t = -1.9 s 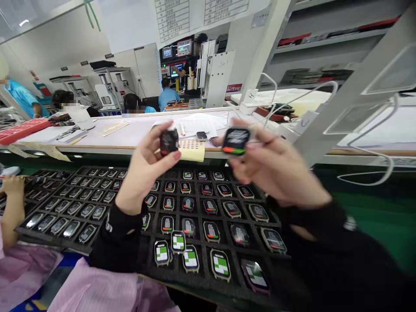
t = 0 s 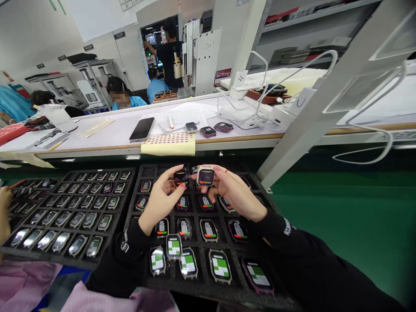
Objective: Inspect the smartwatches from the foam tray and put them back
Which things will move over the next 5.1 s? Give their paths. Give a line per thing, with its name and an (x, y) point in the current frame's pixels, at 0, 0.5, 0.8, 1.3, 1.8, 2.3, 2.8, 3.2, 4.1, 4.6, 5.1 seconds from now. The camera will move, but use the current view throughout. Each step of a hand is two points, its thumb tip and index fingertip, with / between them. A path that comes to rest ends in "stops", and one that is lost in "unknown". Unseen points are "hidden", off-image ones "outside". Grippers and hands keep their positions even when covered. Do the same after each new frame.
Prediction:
dark-cased smartwatch: (181, 176) (179, 175) (179, 176) (176, 176) (179, 177) (178, 180) (178, 178) (165, 168) hidden hidden hidden
silver-cased smartwatch: (206, 176) (204, 175) (204, 176) (203, 175) (202, 177) (202, 177) (207, 173) (235, 164) hidden hidden hidden
silver-cased smartwatch: (212, 167) (212, 167) (212, 167) (212, 167) (212, 167) (212, 167) (212, 167) (212, 167) (210, 167) (212, 166) (201, 166)
left hand: (187, 185)/(183, 167) (185, 184)/(179, 164) (185, 183)/(179, 164) (183, 181)/(178, 165) (184, 184)/(180, 167) (183, 182)/(182, 171) (185, 186)/(180, 167) (169, 175)/(168, 163) (182, 165)/(179, 165) (183, 161)/(182, 163) (185, 166)/(186, 157)
right hand: (211, 167)/(198, 168) (210, 171)/(196, 165) (210, 171)/(196, 166) (202, 182)/(195, 166) (200, 185)/(195, 168) (202, 181)/(195, 169) (204, 184)/(202, 159) (229, 171)/(231, 159) (205, 164)/(206, 161) (206, 158)/(207, 158) (195, 165)/(195, 166)

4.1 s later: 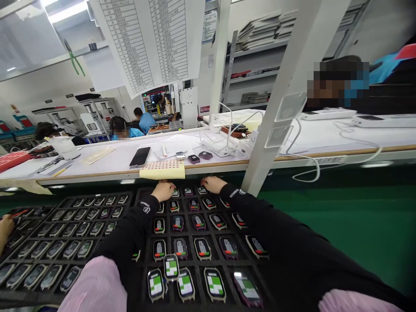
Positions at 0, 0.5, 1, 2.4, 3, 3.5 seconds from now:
silver-cased smartwatch: (175, 192) (175, 192) (174, 187) (175, 167) (173, 167) hidden
silver-cased smartwatch: (202, 189) (203, 188) (192, 188) (191, 166) stops
left hand: (177, 188)/(174, 187) (178, 184)/(176, 186) (179, 188)/(179, 180) (176, 167)/(177, 156) (180, 172)/(178, 157) (205, 306)/(239, 263)
right hand: (197, 186)/(198, 183) (197, 181)/(198, 181) (186, 187)/(187, 188) (188, 164)/(185, 163) (186, 169)/(183, 162) (190, 163)/(188, 162)

